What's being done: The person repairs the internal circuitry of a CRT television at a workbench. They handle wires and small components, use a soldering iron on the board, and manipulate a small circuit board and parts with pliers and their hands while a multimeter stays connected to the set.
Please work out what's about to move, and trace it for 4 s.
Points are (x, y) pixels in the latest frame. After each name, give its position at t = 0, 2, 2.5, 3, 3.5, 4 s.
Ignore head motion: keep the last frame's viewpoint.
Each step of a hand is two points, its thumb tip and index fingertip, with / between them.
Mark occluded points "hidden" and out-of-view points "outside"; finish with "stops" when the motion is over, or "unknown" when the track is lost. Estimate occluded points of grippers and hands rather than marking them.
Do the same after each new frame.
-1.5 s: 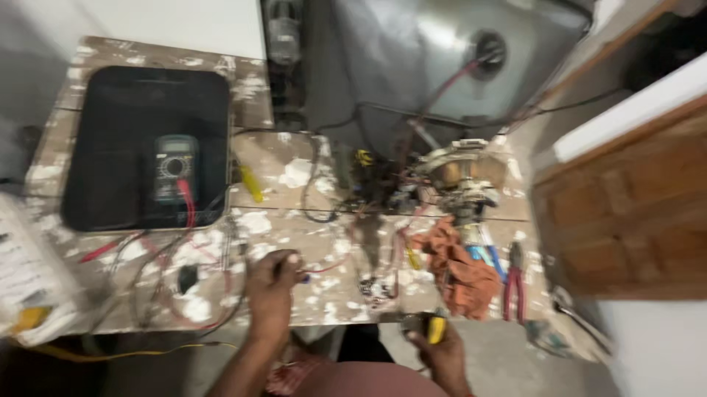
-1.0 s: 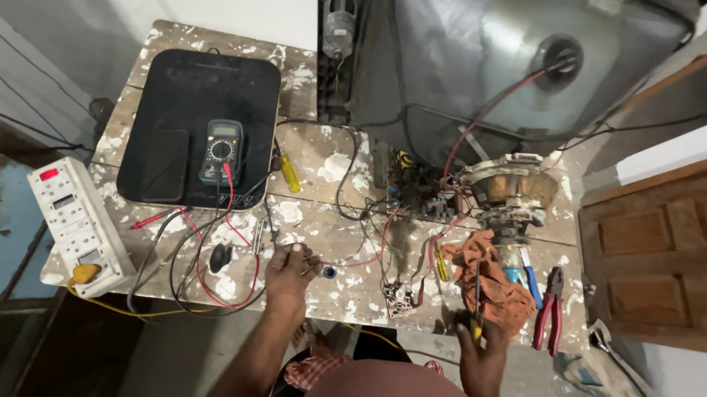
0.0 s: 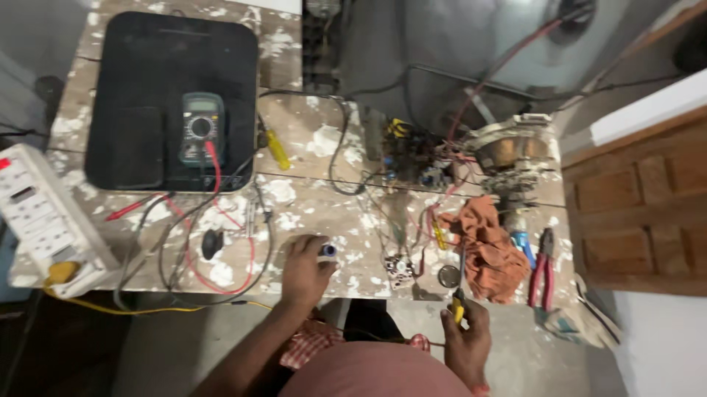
yellow-handled soldering iron: (458, 303) hidden hidden (475, 316) (512, 355) (537, 364)
small blue solder tube: (328, 251) (378, 314) (377, 305) (371, 280) (349, 266) (336, 259)
left hand: (332, 266)/(325, 240) (423, 317)/(412, 310) (419, 304)/(411, 294) (394, 283)/(388, 270) (365, 269)/(360, 241) (483, 280)/(484, 274)

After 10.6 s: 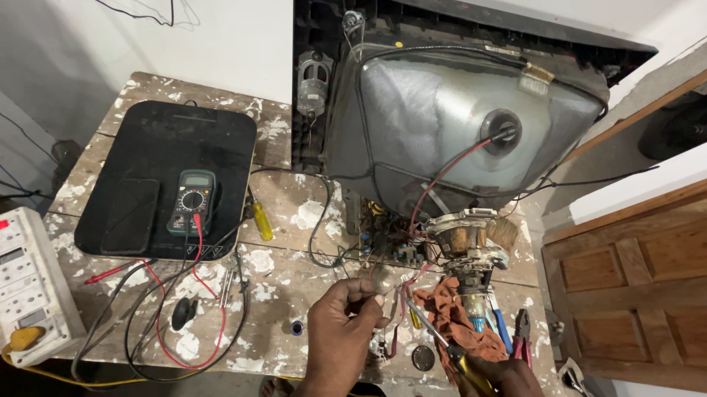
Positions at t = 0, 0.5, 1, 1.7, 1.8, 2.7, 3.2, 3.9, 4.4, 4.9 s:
yellow-handled soldering iron: (452, 350) (430, 354) (431, 356) (432, 355) (433, 356) (432, 355) (438, 360) stops
left hand: (378, 301)/(377, 288) (374, 296)/(374, 285) (380, 299)/(378, 286) (381, 300)/(379, 286) (382, 300)/(380, 286) (383, 301)/(382, 287) (389, 304)/(386, 299) (394, 309)/(390, 306) (394, 310)/(390, 308) (397, 312)/(392, 312)
right hand: (462, 373)/(471, 355) (450, 370)/(447, 364) (454, 373)/(447, 363) (455, 371)/(448, 364) (455, 373)/(448, 364) (455, 374)/(445, 363) (458, 377)/(449, 368) stops

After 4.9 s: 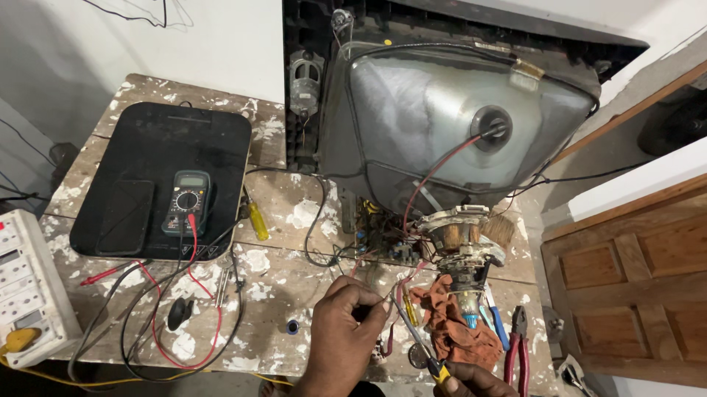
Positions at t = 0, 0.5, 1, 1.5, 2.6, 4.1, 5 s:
yellow-handled soldering iron: (432, 361) (434, 361) (434, 361) (436, 362) (438, 352) (465, 348) (454, 379)
thin red wire: (356, 268) (359, 268) (359, 269) (363, 273) (369, 276) (361, 285) (355, 298)
left hand: (382, 309)/(377, 308) (383, 308)/(383, 305) (382, 307)/(383, 307) (385, 310)/(381, 310) (377, 304)/(379, 297) (395, 340)/(395, 333) (361, 337)/(362, 332)
right hand: (451, 377)/(444, 369) (456, 379)/(449, 369) (456, 380)/(448, 369) (456, 381)/(451, 373) (450, 371)/(460, 357) (440, 372)/(445, 354) outside/(439, 393)

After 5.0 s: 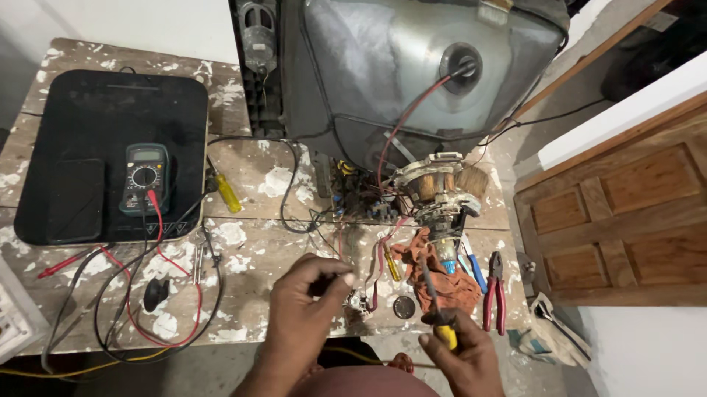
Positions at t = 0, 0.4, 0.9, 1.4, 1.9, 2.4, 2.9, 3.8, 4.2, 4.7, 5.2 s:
yellow-handled soldering iron: (440, 318) (368, 336) (275, 280) (296, 275) (317, 270) stops
thin red wire: (340, 245) (289, 262) (320, 279) (336, 288) (347, 295) (424, 255) (377, 278) (376, 249) (375, 253) (374, 253) (371, 261)
blue-handled knife: (475, 267) (475, 267) (475, 267) (475, 267) (475, 267) (532, 242) (393, 295) (361, 277) (352, 289) (354, 290) (359, 293)
left hand: (350, 280)/(351, 276) (255, 240)/(256, 237) (335, 331)/(331, 321) (315, 332)/(314, 318) (320, 293)/(320, 282) (398, 265)/(396, 256) (357, 304)/(356, 295) (345, 292)/(351, 287) (343, 296)/(349, 291) (347, 298)/(350, 289) (359, 297)/(357, 292)
right hand: (425, 336)/(427, 327) (367, 351)/(369, 341) (305, 318)/(304, 309) (276, 333)/(277, 324) (484, 287)/(491, 280) (437, 267)/(438, 257) (414, 318)/(410, 302) (374, 292)/(371, 282) (369, 293)/(367, 284) (370, 294)/(367, 285) (377, 299)/(373, 288)

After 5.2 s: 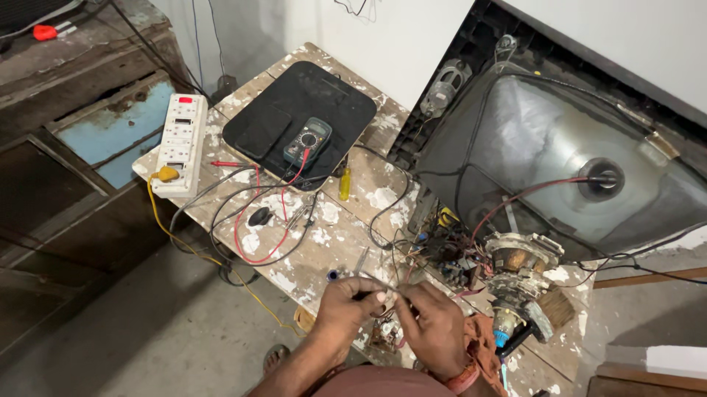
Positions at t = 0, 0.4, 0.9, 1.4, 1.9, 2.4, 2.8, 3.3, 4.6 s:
thin red wire: (410, 275) (409, 273) (404, 281) (398, 290) (403, 290) (400, 277) (403, 278) stops
blue-handled knife: (387, 287) (401, 282) (407, 276) (409, 275) (415, 279) (427, 284) (434, 285) (427, 303) (423, 299)
left hand: (382, 296)/(384, 292) (386, 298)/(388, 294) (386, 295)/(388, 292) (392, 302)/(391, 296) (399, 303)/(399, 302) (396, 307)/(398, 300) (400, 308)/(401, 302) (409, 315)/(407, 312) (410, 318)/(412, 309)
right hand: (399, 295)/(401, 286) (404, 297)/(407, 286) (411, 291)/(411, 287) (407, 294)/(403, 292) (408, 291)/(404, 293) (413, 292)/(413, 303) (428, 298)/(419, 301) (429, 322)/(430, 318) (429, 320)/(427, 316)

